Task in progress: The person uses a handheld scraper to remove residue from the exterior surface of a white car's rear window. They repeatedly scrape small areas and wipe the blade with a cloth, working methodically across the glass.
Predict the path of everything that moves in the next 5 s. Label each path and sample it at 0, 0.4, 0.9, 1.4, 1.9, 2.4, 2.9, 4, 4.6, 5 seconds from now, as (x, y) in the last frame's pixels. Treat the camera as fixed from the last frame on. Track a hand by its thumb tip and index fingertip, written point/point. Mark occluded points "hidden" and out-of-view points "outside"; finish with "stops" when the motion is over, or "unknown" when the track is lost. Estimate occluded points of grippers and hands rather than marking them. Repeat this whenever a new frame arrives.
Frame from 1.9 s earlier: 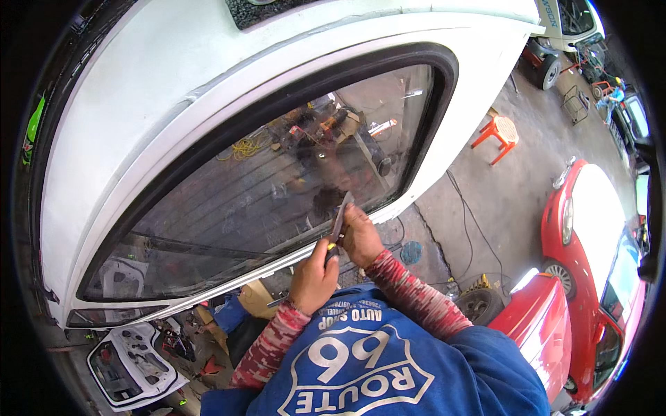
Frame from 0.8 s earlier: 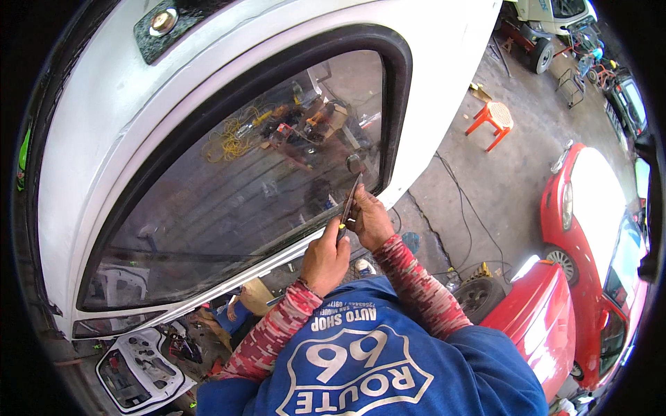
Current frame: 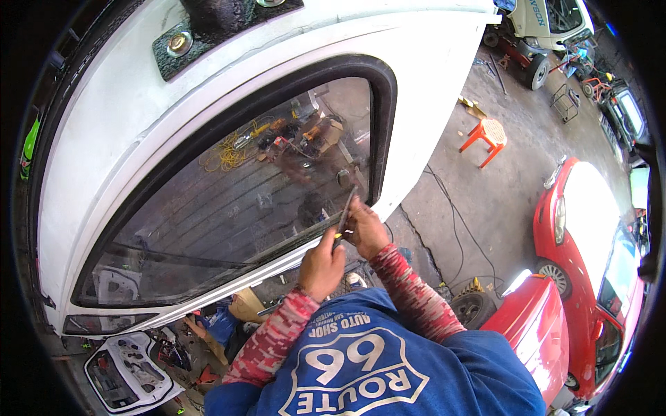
metal scraper with yellow and black handle: (341, 226) (323, 247) (320, 285) (271, 259) (270, 252) (267, 253) (275, 251) (282, 252) (287, 250) (287, 245)
left hand: (340, 246)/(334, 228) (323, 263)/(326, 262) (306, 300)/(319, 292) (268, 286)/(267, 247) (274, 277)/(272, 240) (274, 277)/(271, 243) (281, 276)/(276, 238) (308, 271)/(283, 234) (316, 266)/(293, 234) (314, 266)/(293, 234)
right hand: (354, 196)/(342, 207) (338, 210)/(332, 207) (381, 222)/(374, 226) (273, 277)/(271, 237) (272, 269)/(278, 222) (266, 272)/(267, 225) (272, 271)/(272, 218) (277, 278)/(269, 226) (280, 276)/(272, 222) (276, 274)/(273, 218)

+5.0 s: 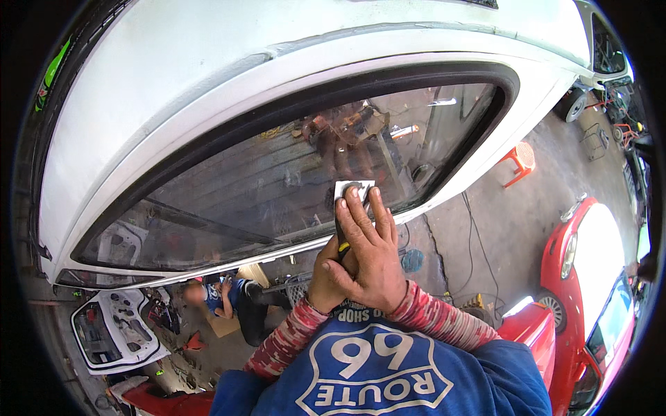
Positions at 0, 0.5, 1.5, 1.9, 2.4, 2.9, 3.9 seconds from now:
metal scraper with yellow and black handle: (347, 235) (345, 236) (346, 235) (349, 232) (342, 242) (356, 235) (312, 297)
left hand: (367, 261)/(350, 223) (357, 259)/(344, 224) (355, 256)/(353, 234) (359, 259)/(355, 228) (355, 254)/(354, 230) (362, 256)/(361, 236) (312, 311)/(321, 306)
right hand: (332, 265)/(342, 204) (324, 265)/(339, 204) (342, 262)/(348, 208) (339, 260)/(350, 205) (336, 260)/(341, 208) (342, 256)/(358, 202) (412, 237)/(402, 250)

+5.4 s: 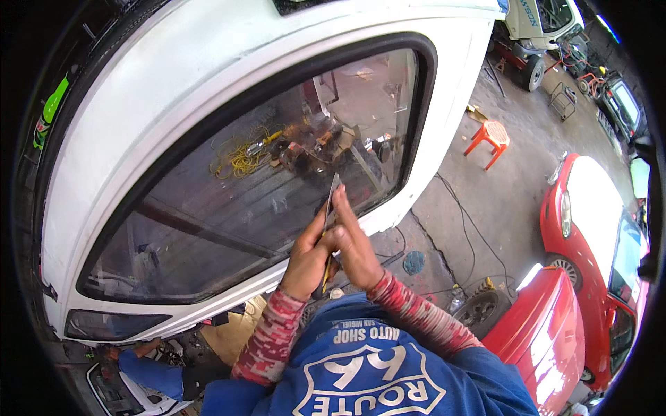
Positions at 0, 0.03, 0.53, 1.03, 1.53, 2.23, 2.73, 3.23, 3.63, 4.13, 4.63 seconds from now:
metal scraper with yellow and black handle: (329, 229) (327, 229) (347, 208) (337, 217) (349, 208) (343, 213) (331, 218) (351, 217) (327, 259) (315, 272) (273, 273)
left hand: (340, 218)/(338, 194) (339, 219)/(336, 196) (348, 210)/(349, 186) (348, 214)/(349, 188) (350, 212)/(351, 189) (351, 213)/(352, 195) (344, 219)/(344, 197) (355, 222)/(356, 196) (322, 257)/(342, 243) (309, 274)/(329, 257) (268, 283)/(282, 275)
right hand: (336, 219)/(337, 184) (330, 223)/(333, 187) (341, 217)/(355, 171) (341, 222)/(354, 176) (342, 224)/(359, 172) (343, 226)/(358, 176) (332, 238)/(350, 184) (360, 208)/(375, 178) (364, 218)/(355, 221) (362, 229)/(351, 243) (306, 155)/(347, 116)

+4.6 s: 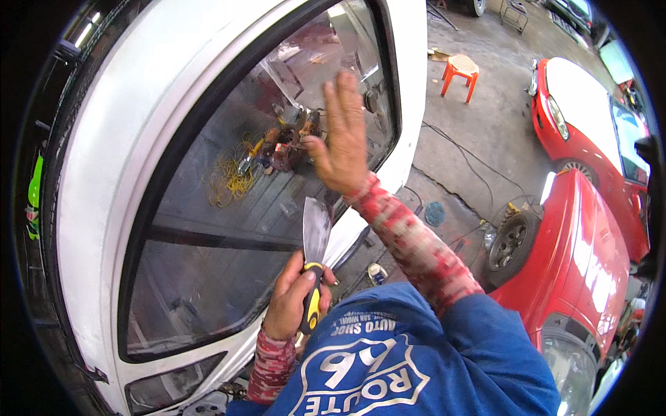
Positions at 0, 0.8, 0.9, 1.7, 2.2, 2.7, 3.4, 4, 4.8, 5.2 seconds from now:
metal scraper with yellow and black handle: (313, 261) (280, 266) (295, 256) (330, 189) (347, 184) (355, 184) (355, 192) (354, 185) (359, 190) (349, 188)
left hand: (312, 273)/(322, 261) (276, 283)/(288, 265) (289, 269)/(301, 243) (342, 198)/(331, 174) (359, 196)/(353, 177) (369, 193)/(361, 178) (364, 191)/(356, 181) (362, 190)/(360, 175) (364, 195)/(364, 182) (354, 192)/(360, 186)
right hand: (302, 133)/(327, 83) (305, 165)/(339, 133) (320, 189)/(348, 164) (339, 187)/(333, 147) (352, 192)/(339, 150) (364, 185)/(348, 142) (365, 189)/(336, 149) (366, 187)/(336, 148) (365, 191)/(332, 155) (357, 191)/(327, 151)

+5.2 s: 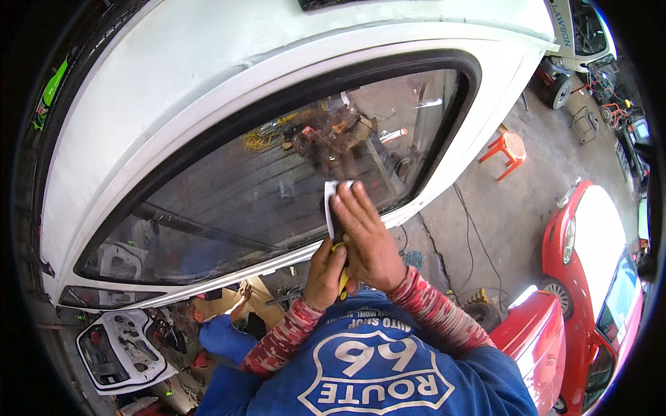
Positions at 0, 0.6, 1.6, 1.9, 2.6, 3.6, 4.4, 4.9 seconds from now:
left hand: (341, 245)/(351, 238) (345, 247)/(359, 240) (339, 243)/(340, 237) (338, 238)/(336, 238) (336, 238)/(338, 232) (344, 240)/(336, 236) (350, 241)/(340, 230) (352, 238)/(342, 228)

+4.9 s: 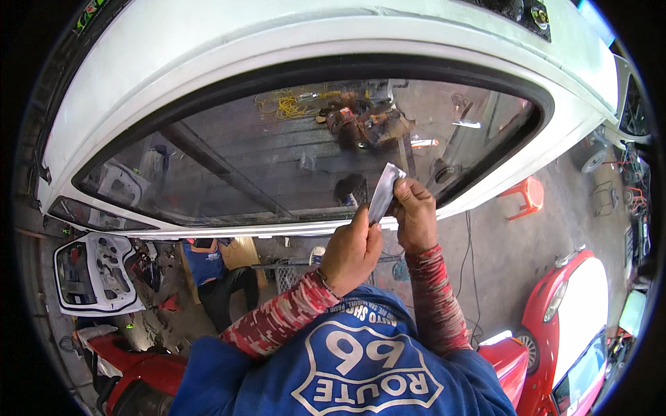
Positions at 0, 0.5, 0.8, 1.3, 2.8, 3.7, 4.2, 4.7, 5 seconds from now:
metal scraper with yellow and black handle: (373, 220) (366, 223) (354, 231) (306, 256) (257, 238) (322, 215) (319, 220) (325, 217) (330, 221)
left hand: (375, 230)/(367, 218) (373, 229)/(365, 218) (361, 237)/(354, 231) (304, 262)/(306, 255) (251, 252)/(264, 222) (317, 236)/(335, 213) (319, 236)/(335, 223) (323, 242)/(339, 223) (328, 241)/(342, 224)
right hand: (400, 182)/(389, 187) (392, 182)/(382, 188) (385, 194)/(375, 204) (424, 119)/(500, 97) (321, 205)/(337, 174) (345, 176)/(331, 170) (343, 174)/(330, 172) (351, 173)/(340, 183) (354, 174)/(341, 185)

